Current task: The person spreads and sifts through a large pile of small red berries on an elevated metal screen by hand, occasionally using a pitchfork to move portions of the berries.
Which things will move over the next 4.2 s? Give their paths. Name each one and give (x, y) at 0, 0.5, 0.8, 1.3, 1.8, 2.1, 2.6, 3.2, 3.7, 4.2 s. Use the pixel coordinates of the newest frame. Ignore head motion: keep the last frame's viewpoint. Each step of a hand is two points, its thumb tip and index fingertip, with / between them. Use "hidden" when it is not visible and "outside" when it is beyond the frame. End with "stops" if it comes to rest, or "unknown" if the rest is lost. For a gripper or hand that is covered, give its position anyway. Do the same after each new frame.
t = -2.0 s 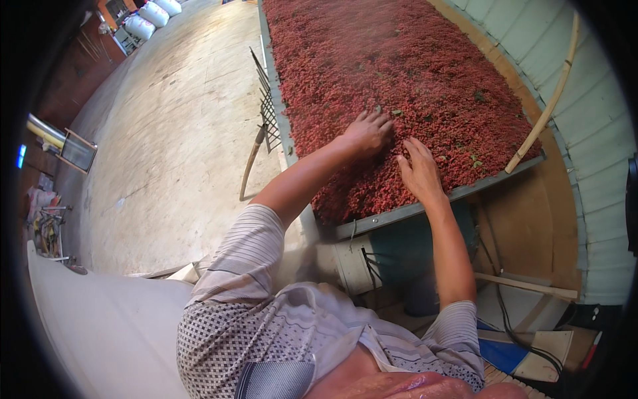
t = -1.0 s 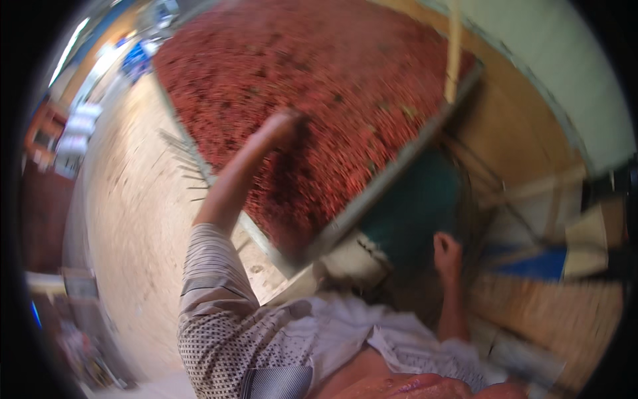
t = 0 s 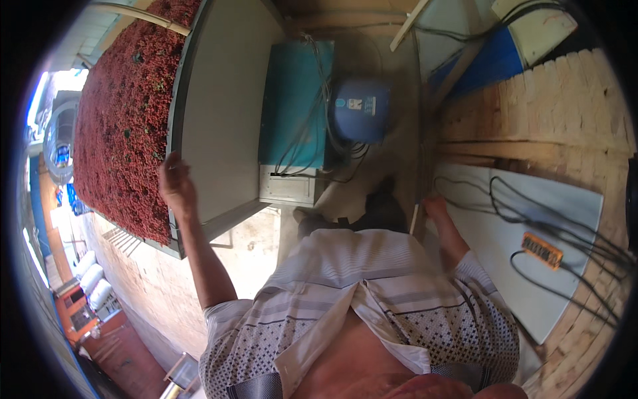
pile of small red berries: (125, 130) (125, 130) (125, 130) (125, 130) (125, 130) (125, 130) (125, 130) (125, 130) (170, 60) (171, 83)
left hand: (182, 161)/(176, 150) (329, 188)/(326, 182) (334, 160)/(332, 156) (389, 83)/(381, 77) (318, 14)/(309, 10) outside outside outside outside (196, 10)/(184, 16)
right hand: (424, 202)/(423, 203) (441, 169)/(442, 172) (442, 132)/(443, 133) (452, 49)/(453, 52) outside outside outside (152, 31)/(132, 45) (167, 8)/(159, 19) (146, 43)/(128, 56)

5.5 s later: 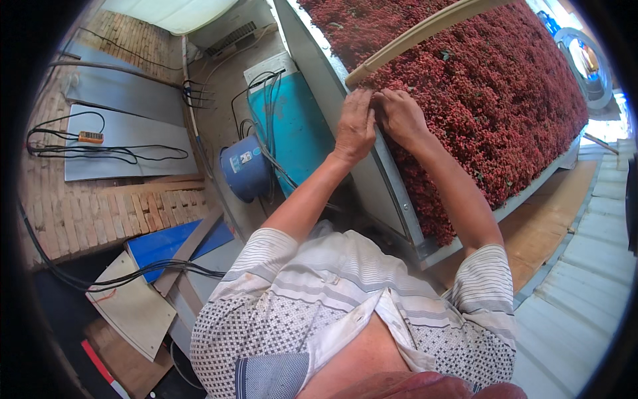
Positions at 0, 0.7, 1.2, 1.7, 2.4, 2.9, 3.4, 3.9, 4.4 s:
pile of small red berries: (469, 95) (473, 87) (464, 109) (473, 105) (470, 114) (465, 119) (460, 124) (458, 121) (443, 116)
left hand: (371, 110)/(370, 90) (391, 115)/(390, 97) (391, 114)/(389, 97) (392, 114)/(394, 95) (401, 130)/(409, 118) (400, 133)/(403, 121) (405, 159)/(415, 136) (405, 162)/(421, 149) (389, 168)/(394, 163)
right hand: (377, 107)/(380, 99) (438, 106)/(445, 82) (474, 92)/(473, 84) (419, 129)/(419, 120) (407, 167)/(408, 155) (418, 166)/(421, 159) (428, 161)/(433, 147) (413, 195)/(416, 186) (416, 202)/(418, 196)

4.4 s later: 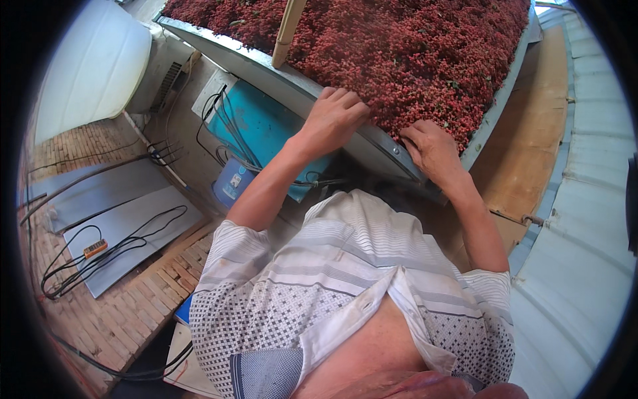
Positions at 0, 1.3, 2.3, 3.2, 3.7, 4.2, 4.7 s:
pile of small red berries: (389, 45) (409, 37) (433, 6) (406, 12) (394, 25) (428, 17) (418, 14)
left hand: (362, 121)/(363, 114) (385, 102)/(376, 85) (370, 111)/(356, 91) (372, 110)/(353, 86) (364, 125)/(342, 102) (373, 110)/(350, 89) (367, 114)/(344, 93)
right hand: (406, 141)/(404, 134) (414, 56)/(405, 39) (430, 87)/(418, 70) outside outside outside (405, 45)/(384, 30)

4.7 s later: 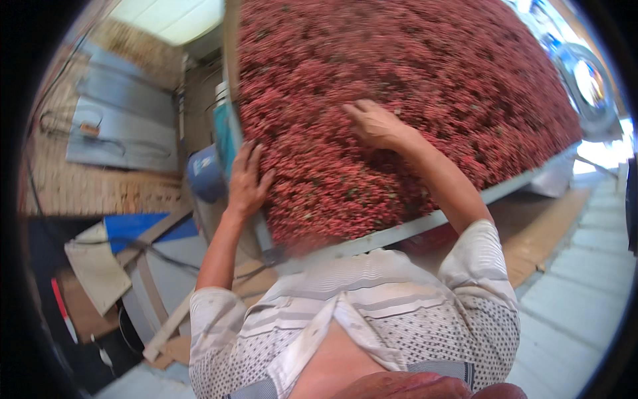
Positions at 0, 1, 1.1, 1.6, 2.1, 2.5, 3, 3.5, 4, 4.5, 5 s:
pile of small red berries: (389, 105) (401, 102) (398, 105) (394, 105) (400, 100) (393, 97) (382, 108) (378, 120) (390, 106) (388, 96) (381, 94)
left hand: (269, 172)/(258, 146) (247, 173)/(232, 155) (246, 174)/(230, 155) (247, 172)/(232, 155) (251, 172)/(237, 155) (249, 172)/(236, 154) (252, 174)/(237, 156) (265, 166)/(244, 150) (327, 155)/(325, 127) (317, 84)/(312, 68) (276, 57)/(273, 53)
right hand: (353, 130)/(345, 108) (528, 110)/(536, 105) (516, 121)/(526, 112) (494, 107)/(497, 95) (486, 127)/(486, 117) (481, 73)/(487, 64) (396, 57)/(398, 41) (353, 142)/(346, 113) (366, 163)/(361, 137) (436, 112)/(434, 99) (418, 113)/(413, 99)

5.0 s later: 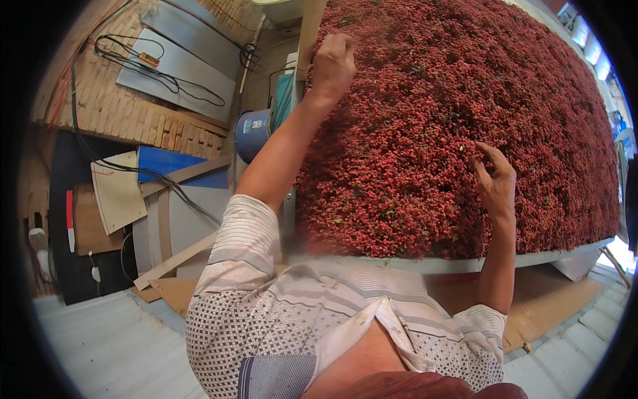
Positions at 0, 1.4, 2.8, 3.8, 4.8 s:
pile of small red berries: (449, 125) (442, 107) (448, 121) (460, 121) (463, 129)
left hand: (355, 52)/(353, 46) (361, 129)/(347, 97) (354, 128)/(344, 96) (344, 127)/(336, 98) (341, 122)/(335, 94)
right hand: (477, 157)/(478, 142) (367, 78)/(372, 62) (520, 93)/(518, 82) (522, 112)/(536, 108) (550, 184)/(560, 187)

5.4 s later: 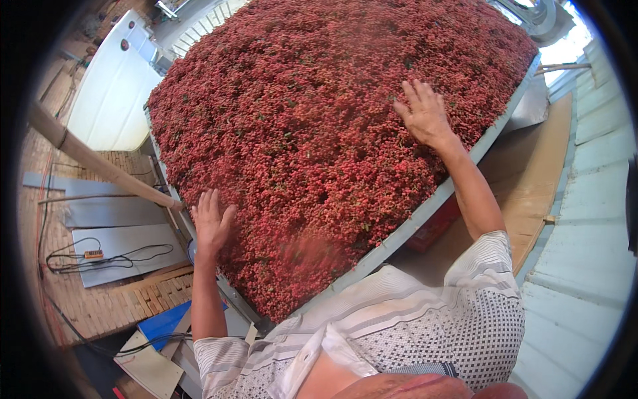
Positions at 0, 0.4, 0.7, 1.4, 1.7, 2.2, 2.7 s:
pile of small red berries: (324, 130) (310, 118) (308, 164) (288, 195) (276, 198) (278, 197) (245, 189)
left hand: (233, 210)/(215, 191) (276, 241)/(257, 210) (291, 241)/(269, 208) (287, 272)/(271, 244) (275, 285)/(258, 263) (189, 319)/(180, 317) (257, 319)/(259, 321)
right hand: (396, 105)/(409, 84) (375, 131)/(385, 105) (367, 170)/(369, 142) (318, 217)/(318, 185) (316, 221)/(316, 189) (283, 231)/(273, 201) (281, 227)/(274, 200)

